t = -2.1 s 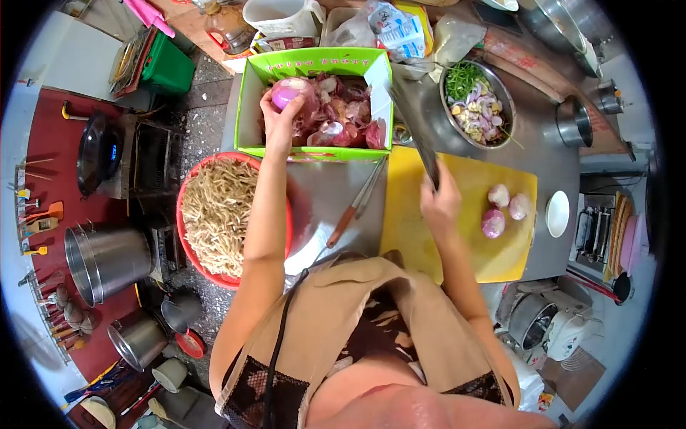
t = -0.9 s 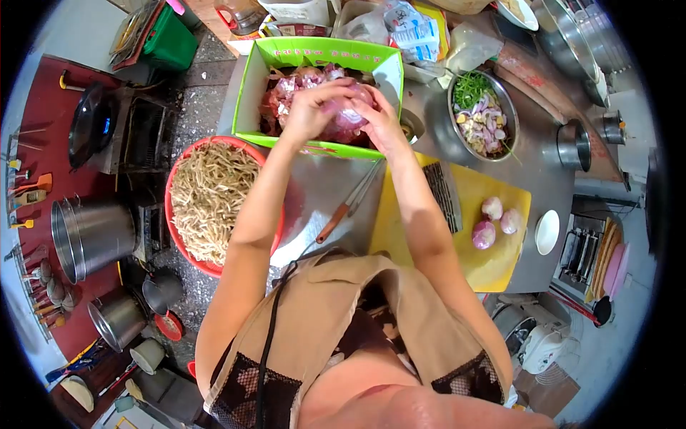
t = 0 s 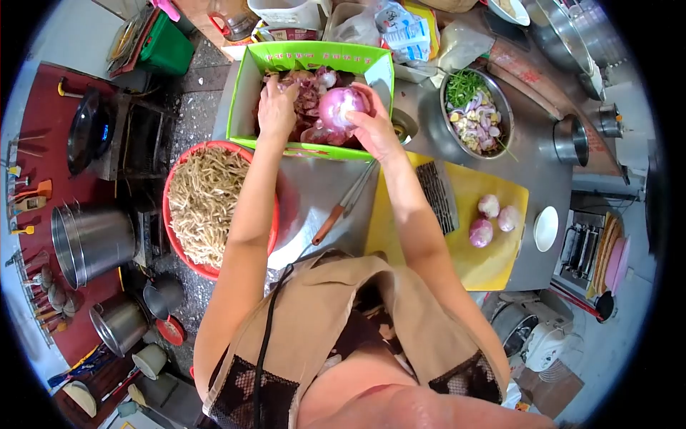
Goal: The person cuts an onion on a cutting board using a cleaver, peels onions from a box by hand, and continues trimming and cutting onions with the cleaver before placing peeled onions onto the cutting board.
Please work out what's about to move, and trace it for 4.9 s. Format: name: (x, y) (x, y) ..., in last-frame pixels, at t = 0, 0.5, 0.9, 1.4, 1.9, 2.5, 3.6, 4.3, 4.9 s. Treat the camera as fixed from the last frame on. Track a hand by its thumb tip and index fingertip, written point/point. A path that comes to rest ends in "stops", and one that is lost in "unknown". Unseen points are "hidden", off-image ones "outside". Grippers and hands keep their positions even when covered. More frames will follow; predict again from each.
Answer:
purple onion: (343, 108) (358, 102) (347, 105) (344, 108) (348, 110) (341, 114) (343, 116) (339, 118) (332, 120)
left hand: (287, 94)/(291, 84) (340, 102)/(340, 94) (309, 79)/(309, 77) (318, 80)/(315, 77) (334, 112)/(341, 98) (291, 91)/(293, 79) (325, 125)/(329, 114) (318, 119)/(324, 105) (305, 101)/(307, 103)
right hand: (349, 112)/(354, 87) (346, 113)/(364, 92) (347, 117)/(360, 90) (345, 121)/(353, 91) (342, 122)/(349, 93) (341, 128)/(352, 82) (338, 131)/(349, 89) (336, 132)/(346, 94) (333, 133)/(340, 99)

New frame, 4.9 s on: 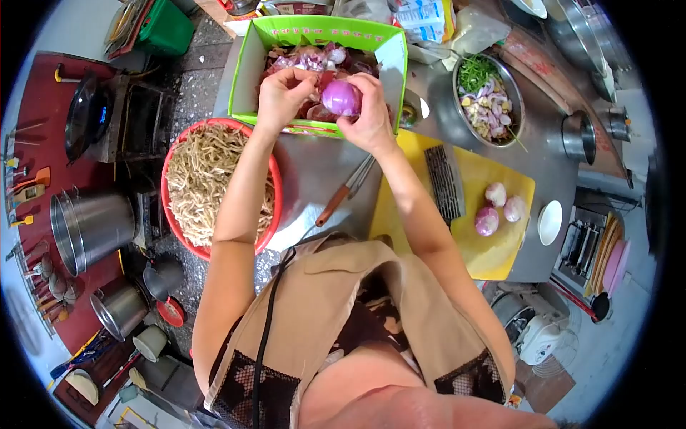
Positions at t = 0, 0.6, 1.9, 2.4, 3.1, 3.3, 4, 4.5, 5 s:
purple onion: (342, 98) (363, 80) (369, 84) (365, 83) (365, 81) (367, 80) (380, 79) (369, 81) (364, 84)
left hand: (313, 77)/(315, 79) (331, 81)/(328, 68) (355, 89)/(354, 73) (343, 81)/(339, 73) (303, 74)/(307, 63) (351, 86)/(346, 67) (285, 80)/(285, 58) (355, 85)/(353, 72) (333, 70)/(335, 69)
right hand: (343, 111)/(352, 76) (367, 89)/(371, 65) (358, 96)/(377, 74) (356, 96)/(377, 73) (360, 94)/(376, 66) (359, 93)/(370, 68) (395, 77)/(378, 64) (356, 94)/(375, 65) (356, 95)/(381, 69)

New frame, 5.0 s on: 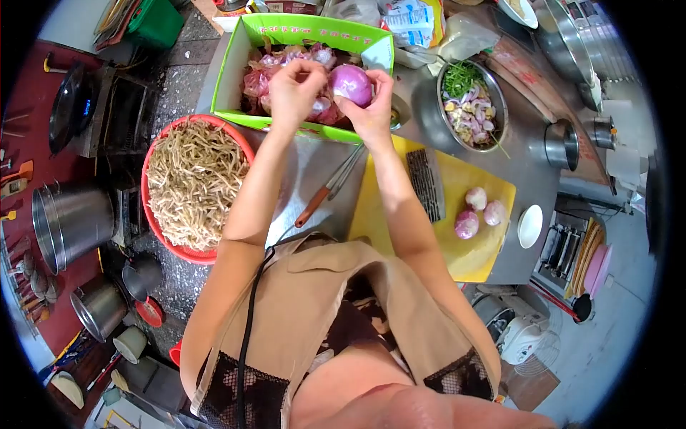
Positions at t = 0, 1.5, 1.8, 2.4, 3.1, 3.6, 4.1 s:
dark steel cleaver: (427, 183) (426, 181) (426, 180) (428, 183) (424, 187) (440, 150) (317, 72)
purple onion: (349, 86) (459, 195) stops
red onion with papery skin: hidden (338, 112) (338, 112) (333, 101) (326, 87) (292, 63) (288, 75)
left hand: (320, 70)/(322, 70) (266, 80)/(277, 73) (268, 95)/(260, 78) (365, 124)/(331, 104) (355, 133)/(328, 84) (302, 89)/(307, 46) (311, 86)/(303, 56)
right hand: (341, 97)/(368, 72) (436, 209)/(445, 200) (419, 207)/(423, 200) (419, 214)/(421, 209) (419, 233)/(434, 224) (427, 206)/(428, 202) (348, 128)/(357, 124)

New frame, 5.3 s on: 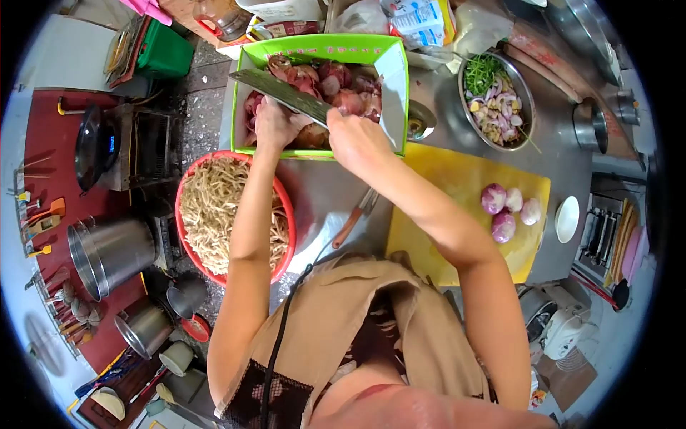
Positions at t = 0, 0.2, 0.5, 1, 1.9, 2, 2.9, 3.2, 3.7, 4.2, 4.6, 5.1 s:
dark steel cleaver: (284, 94) (297, 102) (295, 88) (354, 88) (367, 89) (325, 95) (279, 90) (298, 102) (286, 81) (295, 74) (438, 150) (453, 191)
red onion with papery skin: (283, 116) (284, 111) (291, 106) (308, 104) (322, 85) (304, 95) (298, 119) (288, 110) (279, 100) (274, 85) (279, 98) (308, 97)
left hand: (304, 111)/(291, 99) (305, 112)/(284, 88) (312, 109)/(275, 86) (314, 126)/(298, 81) (321, 72)/(329, 73) (283, 78)/(309, 74) (296, 91)/(312, 86) (278, 91)/(292, 83) (280, 93)/(270, 78) (286, 87)/(261, 72) (278, 94)/(263, 78) (269, 99)/(296, 80)
right hand: (342, 133)/(343, 125) (356, 141)/(357, 133) (359, 130)/(358, 128) (393, 140)/(396, 136) (403, 157)/(405, 139) (385, 166)/(389, 140) (341, 146)/(340, 110) (359, 165)/(362, 131) (343, 145)/(342, 112) (341, 140)/(342, 118) (433, 174)/(447, 152) (402, 156)/(394, 144)

